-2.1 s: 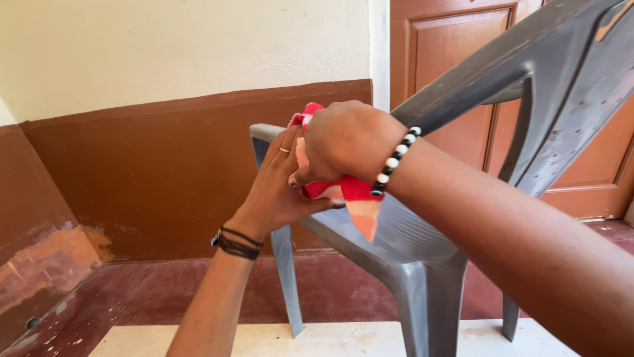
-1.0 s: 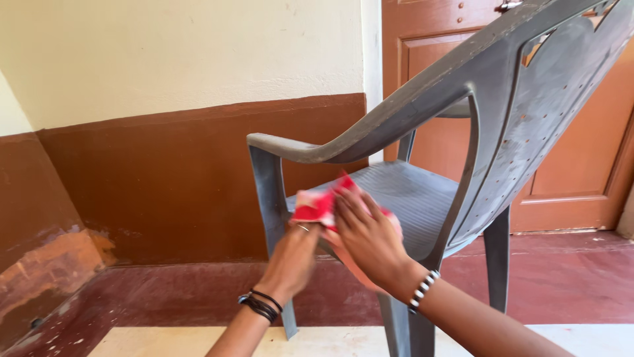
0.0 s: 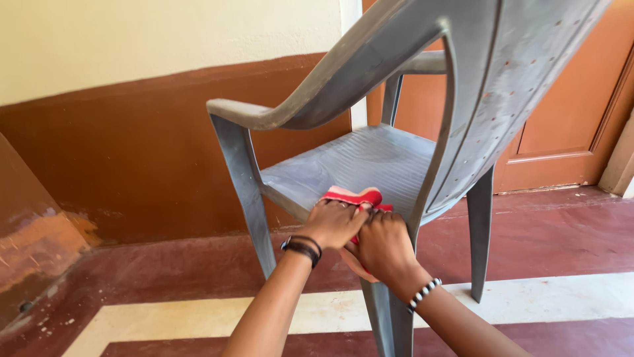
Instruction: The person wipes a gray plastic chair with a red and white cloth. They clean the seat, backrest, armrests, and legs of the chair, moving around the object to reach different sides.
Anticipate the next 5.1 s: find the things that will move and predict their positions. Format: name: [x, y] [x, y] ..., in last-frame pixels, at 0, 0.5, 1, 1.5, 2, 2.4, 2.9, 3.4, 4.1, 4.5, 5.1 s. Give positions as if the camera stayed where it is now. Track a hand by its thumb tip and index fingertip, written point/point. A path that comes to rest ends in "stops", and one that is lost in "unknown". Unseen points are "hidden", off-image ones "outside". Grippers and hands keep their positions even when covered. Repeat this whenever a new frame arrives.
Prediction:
red and white striped cloth: [357, 206] [362, 244] [379, 333] [385, 339] [389, 346] [386, 304] [381, 322] [387, 356] [383, 323] [386, 342] [384, 329]
left hand: [365, 211]/[351, 226] [394, 299]/[366, 254] [395, 351]/[369, 314] [384, 350]/[361, 314] [382, 354]/[362, 314] [378, 334]/[353, 306] [375, 326]/[370, 317] [379, 353]/[376, 348] [378, 333]/[372, 326] [384, 342]/[380, 332] [373, 337]/[369, 331]
right hand: [344, 243]/[372, 235] [370, 313]/[377, 276] outside/[406, 337] outside/[416, 323] [413, 341]/[409, 336] [423, 320]/[437, 298] [398, 324]/[398, 311] [402, 354]/[403, 351] [404, 320]/[403, 304] [397, 343]/[400, 338] [403, 326]/[404, 308]

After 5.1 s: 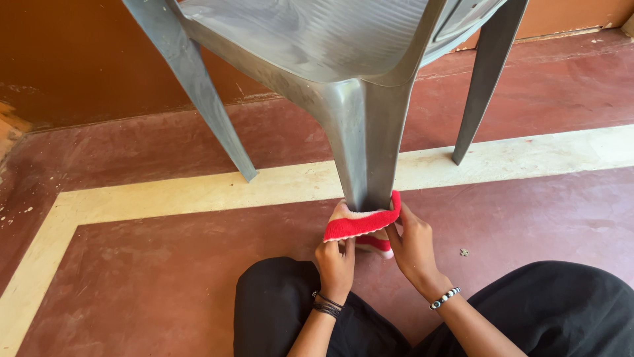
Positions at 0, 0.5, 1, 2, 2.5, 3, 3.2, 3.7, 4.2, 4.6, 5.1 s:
red and white striped cloth: [364, 225] [361, 229] [367, 244] [372, 245] [372, 236] [371, 230] [373, 235] [374, 245] [383, 219] [452, 199] outside
left hand: [352, 233]/[347, 228] [356, 232]/[355, 227] [359, 246]/[359, 235] [359, 246]/[358, 241] [357, 237]/[355, 222] [354, 232]/[350, 209] [356, 238]/[354, 223] [360, 248]/[361, 240] [338, 226]/[343, 210] [412, 210]/[406, 188] outside
right hand: [385, 221]/[388, 201] [373, 231]/[380, 225] [380, 245]/[384, 245] [381, 244]/[388, 248] [382, 239]/[387, 233] [379, 227]/[385, 212] [378, 237]/[384, 231] [381, 247]/[380, 242] [410, 225]/[407, 213] [447, 214]/[467, 180] outside

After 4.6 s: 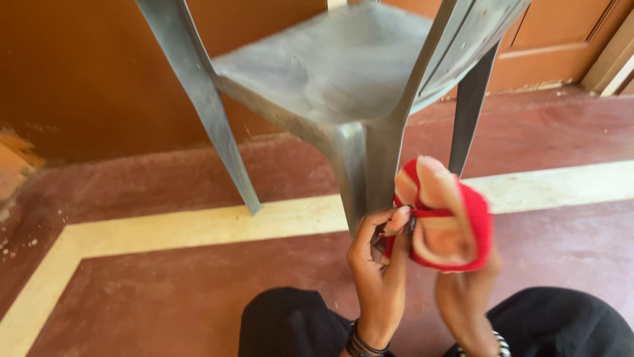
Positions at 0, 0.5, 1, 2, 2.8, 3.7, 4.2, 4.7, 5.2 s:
red and white striped cloth: [442, 215] outside outside outside outside outside outside hidden outside
left hand: [409, 225]/[403, 207] [411, 16]/outside [424, 30]/[424, 75] [369, 80]/[371, 99] [376, 73]/[377, 94] [347, 13]/outside outside outside outside
right hand: [438, 229]/[453, 199] outside outside outside outside outside outside outside outside

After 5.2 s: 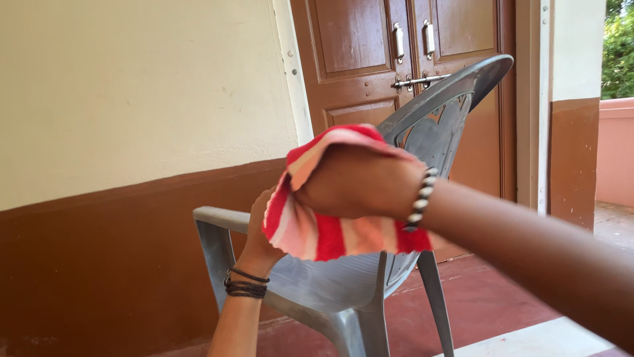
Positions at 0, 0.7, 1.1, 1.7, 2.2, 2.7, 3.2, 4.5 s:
red and white striped cloth: [337, 193] [460, 109] [409, 153] [387, 163] [265, 222] [379, 181] [434, 157] [417, 212]
left hand: [300, 196]/[295, 198] [288, 175]/[295, 192] [347, 162]/[320, 131] [330, 170]/[318, 160] [241, 217]/[248, 204] [314, 174]/[316, 166] [405, 114]/[387, 113] [394, 247]/[393, 220]
right hand: [317, 189]/[303, 177] [437, 82]/[425, 66] [367, 126]/[363, 124] [362, 149]/[355, 143] [306, 225]/[304, 218] [337, 173]/[338, 161] [432, 79]/[433, 86] [397, 239]/[392, 224]

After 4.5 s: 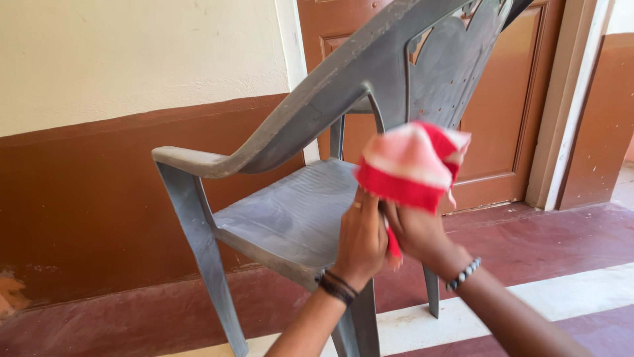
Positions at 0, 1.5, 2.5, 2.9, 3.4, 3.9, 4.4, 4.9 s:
red and white striped cloth: [411, 171] outside [292, 239] [256, 205] [287, 228] [331, 282] outside outside
left hand: [379, 209]/[381, 178] outside [280, 247]/[278, 238] [237, 223]/[238, 208] [274, 238]/[252, 219] [334, 319]/[314, 286] outside/[344, 354] outside
right hand: [385, 201]/[380, 184] outside [292, 263]/[286, 242] [255, 228]/[253, 219] [293, 253]/[282, 227] [343, 335]/[337, 296] [347, 353]/[346, 352] outside

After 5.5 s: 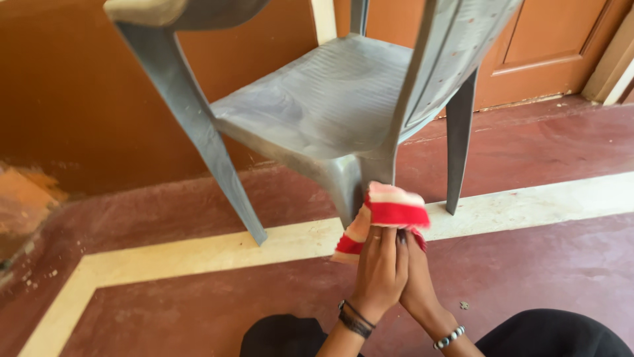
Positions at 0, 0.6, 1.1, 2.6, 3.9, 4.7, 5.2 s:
red and white striped cloth: [388, 216] [384, 244] [421, 189] [533, 28] outside outside outside
left hand: [401, 245]/[397, 221] [402, 262]/[394, 239] [466, 219]/[437, 189] [569, 65]/outside outside outside outside
right hand: [389, 251]/[390, 230] [397, 265]/[395, 261] [448, 230]/[444, 219] [409, 128]/[433, 86] outside outside outside

